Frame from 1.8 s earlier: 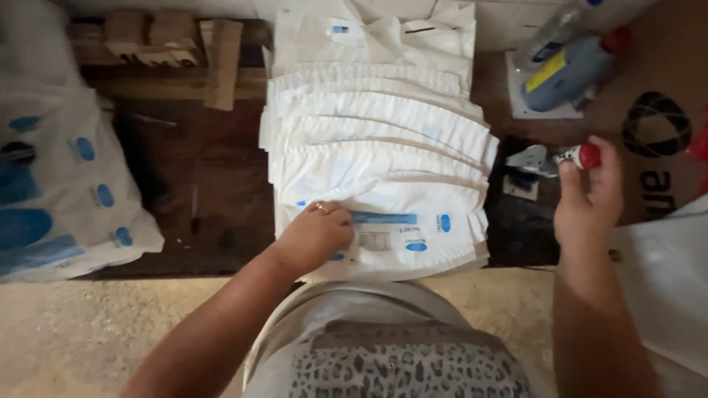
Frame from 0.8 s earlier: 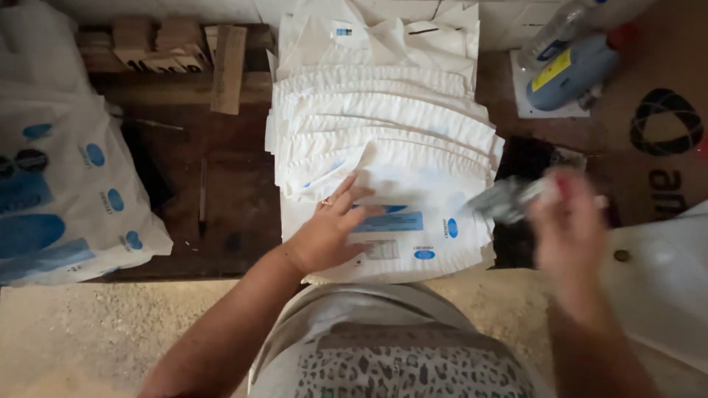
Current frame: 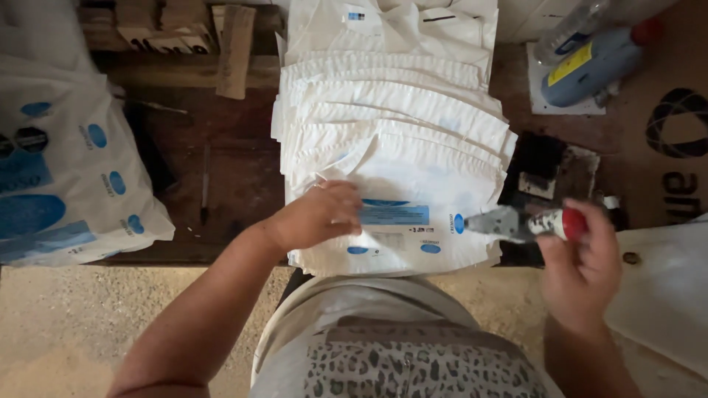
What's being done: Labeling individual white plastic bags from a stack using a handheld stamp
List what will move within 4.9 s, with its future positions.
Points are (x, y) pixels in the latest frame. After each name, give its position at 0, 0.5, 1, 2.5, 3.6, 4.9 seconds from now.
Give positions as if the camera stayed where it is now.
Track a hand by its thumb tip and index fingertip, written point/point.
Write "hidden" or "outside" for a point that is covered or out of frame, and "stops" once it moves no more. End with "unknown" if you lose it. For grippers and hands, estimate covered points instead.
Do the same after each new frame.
metal hand stamp with red knob: (524, 223) (436, 216) (479, 190) (567, 156) (465, 199) (493, 206)
white plastic bag with blue print: (393, 224) (396, 174) (398, 172) hidden hidden hidden
white plastic bag with blue print: hidden (391, 232) (395, 228) (394, 226) (399, 151) hidden
white plastic bag with blue print: hidden hidden hidden hidden (398, 217) (396, 163)
left hand: (361, 231)/(361, 231) (350, 173)/(349, 166) (340, 251)/(344, 241) (344, 212)/(343, 214) (367, 182)/(387, 170) (382, 194)/(378, 194)
right hand: (539, 232)/(568, 205) (430, 227)/(443, 201) (496, 185)/(508, 163) (578, 163)/(597, 138) (470, 208)/(488, 178) (513, 215)/(526, 183)

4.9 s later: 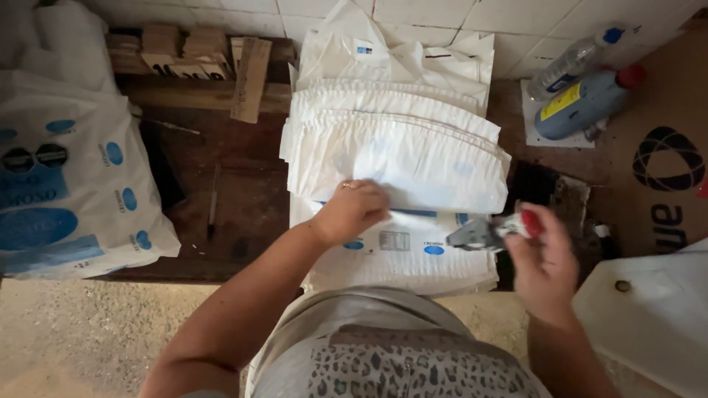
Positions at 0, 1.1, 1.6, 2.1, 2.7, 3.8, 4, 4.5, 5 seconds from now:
metal hand stamp with red knob: (493, 230) (435, 239) (511, 193) (557, 190) (565, 193) (477, 244) (443, 247) (497, 220) (454, 249)
white plastic bag with blue print: (400, 186) (402, 156) hidden hidden hidden hidden hidden hidden hidden
white plastic bag with blue print: (398, 243) (406, 194) (403, 193) (403, 193) hidden hidden hidden hidden hidden
white plastic bag with blue print: hidden (405, 243) (405, 243) (413, 241) (408, 219) hidden hidden hidden hidden
white plastic bag with blue print: hidden hidden hidden hidden (402, 256) (402, 194) (402, 196) (402, 197) hidden
white plastic bag with blue print: hidden hidden hidden hidden hidden (397, 249) (397, 249) (401, 253) (410, 188)
left hand: (386, 215)/(382, 215) (385, 199)/(385, 193) (369, 270)/(381, 248) (343, 276)/(370, 258) (361, 216)/(360, 216) (353, 200)/(356, 198) (368, 216)/(368, 204) (336, 260)/(332, 267) (328, 172)/(328, 173)
right hand: (512, 239)/(524, 209) (431, 249)/(443, 228) (532, 190)/(544, 170) (565, 196)/(583, 175) (592, 195)/(614, 173) (483, 256)/(501, 223) (439, 256)/(452, 233) (518, 219)/(524, 196) (455, 261)/(472, 233)

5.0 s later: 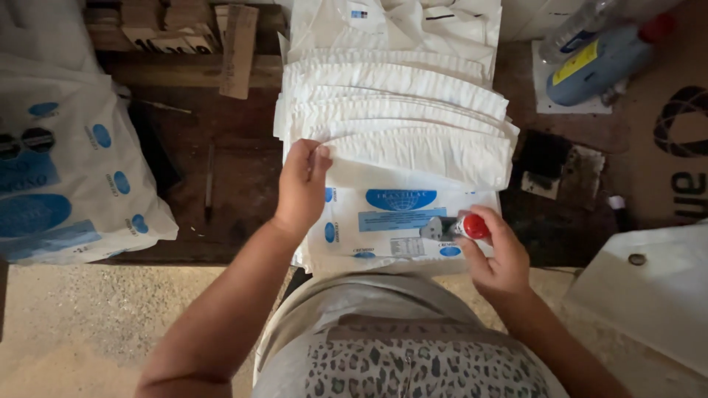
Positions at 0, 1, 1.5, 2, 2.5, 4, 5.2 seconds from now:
metal hand stamp with red knob: (456, 227) (598, 162) (576, 155) (519, 210) (481, 208) (511, 201) (567, 162)
white plastic bag with blue print: (398, 224) (404, 233) (412, 172) (415, 164) (408, 168) hidden hidden
white plastic bag with blue print: hidden hidden (406, 228) (406, 228) (401, 227) (409, 190) hidden
white plastic bag with blue print: hidden hidden hidden hidden hidden (403, 235) (418, 182)
left hand: (321, 149)/(322, 150) (345, 257)/(347, 257) (327, 160)/(325, 175) (373, 234)/(389, 185) (336, 268)/(347, 260) (379, 197)/(377, 199) (378, 192)/(373, 191)
right hand: (456, 238)/(475, 210) (611, 172)/(638, 146) (585, 158)/(602, 137) (548, 210)/(553, 188) (498, 209)/(510, 183) (533, 208)/(546, 178) (568, 166)/(595, 143)

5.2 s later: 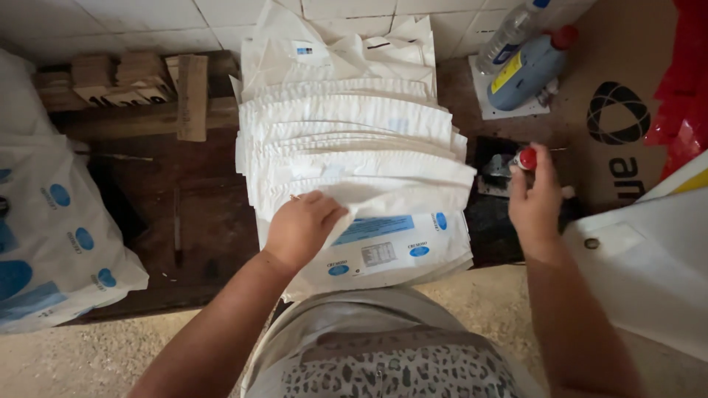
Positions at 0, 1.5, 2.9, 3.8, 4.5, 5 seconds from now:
metal hand stamp with red knob: (512, 163) (453, 225) (410, 246) (523, 160) (539, 163) (391, 212)
white plastic bag with blue print: (378, 245) (374, 204) hidden hidden hidden hidden
white plastic bag with blue print: hidden (373, 252) (379, 192) (375, 210) hidden hidden
white plastic bag with blue print: hidden hidden (368, 252) (378, 257) (378, 174) (375, 171)
left hand: (341, 214)/(337, 214) (316, 209)/(314, 212) (322, 202)/(311, 192) (321, 282)/(320, 282) (287, 177)/(291, 180) (327, 273)/(341, 249)
right hand: (514, 166)/(532, 142) (470, 235)/(477, 202) (408, 257)/(417, 231) (533, 164)/(546, 140) (567, 165)/(589, 143) (386, 220)/(396, 196)

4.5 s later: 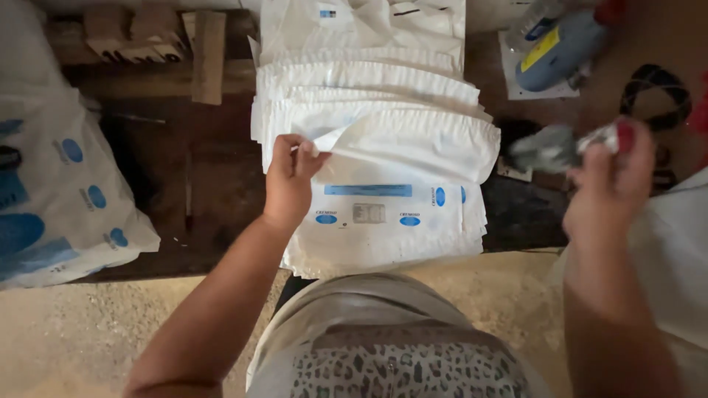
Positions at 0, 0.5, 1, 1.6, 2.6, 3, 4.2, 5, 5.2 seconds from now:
metal hand stamp with red knob: (570, 146) (410, 189) (438, 200) (431, 200) (567, 144) (553, 142) (457, 212) (465, 138) (555, 117)
white plastic bag with blue print: (382, 216) (382, 216) (392, 171) hidden hidden hidden hidden hidden hidden
white plastic bag with blue print: hidden hidden (384, 224) (393, 156) (398, 164) hidden hidden hidden hidden
white plastic bag with blue print: hidden hidden hidden (384, 219) (390, 218) (391, 215) (392, 174) (382, 139) hidden
left hand: (305, 145)/(309, 150) (338, 248)/(354, 225) (348, 176)/(345, 172) (361, 167)/(356, 163) (376, 239)/(384, 224) (336, 261)/(359, 236) (353, 174)/(350, 171) (360, 236)/(375, 214) (340, 238)/(355, 219)
right hand: (600, 149)/(627, 126) (404, 198)/(416, 173) (443, 208)/(459, 179) (428, 208)/(439, 182) (588, 148)/(610, 128) (562, 149)/(583, 123) (466, 221)/(481, 190) (482, 131)/(496, 102) (566, 122)/(586, 96)

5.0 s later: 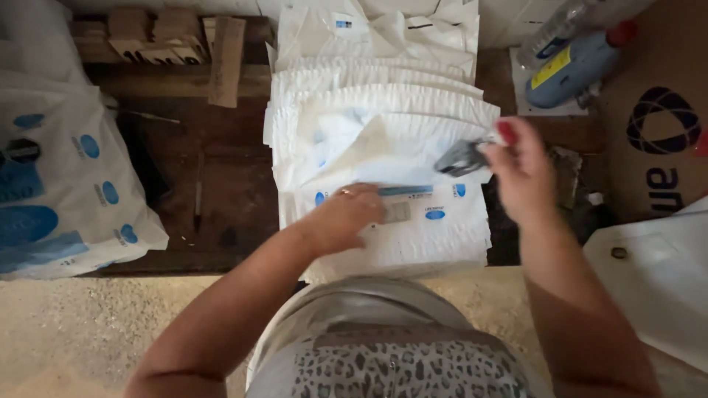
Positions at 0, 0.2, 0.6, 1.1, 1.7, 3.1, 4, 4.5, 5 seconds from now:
metal hand stamp with red knob: (476, 153) (565, 136) (551, 155) (554, 148) (436, 187) (571, 148) (515, 168) (461, 176) (434, 211)
white plastic bag with blue print: (393, 212) (393, 209) (394, 206) (394, 206) (404, 168) hidden hidden hidden hidden
white plastic bag with blue print: hidden hidden hidden hidden (393, 223) (394, 212) (387, 172) (390, 167) hidden
white plastic bag with blue print: hidden hidden hidden hidden hidden hidden (395, 219) (394, 221) (404, 172)
left hand: (367, 244)/(382, 222) (346, 245)/(362, 227) (365, 216)/(359, 221) (370, 200)/(367, 201) (360, 238)/(380, 221) (364, 220)/(364, 219) (367, 226)/(387, 191) (353, 238)/(350, 227) (348, 174)/(344, 169)
right hand: (493, 147)/(508, 119) (576, 141)/(597, 117) (562, 161)/(581, 137) (562, 147)/(580, 127) (436, 192)/(445, 164) (584, 154)/(601, 129) (544, 161)/(549, 147) (473, 178)/(489, 151) (432, 218)/(446, 193)

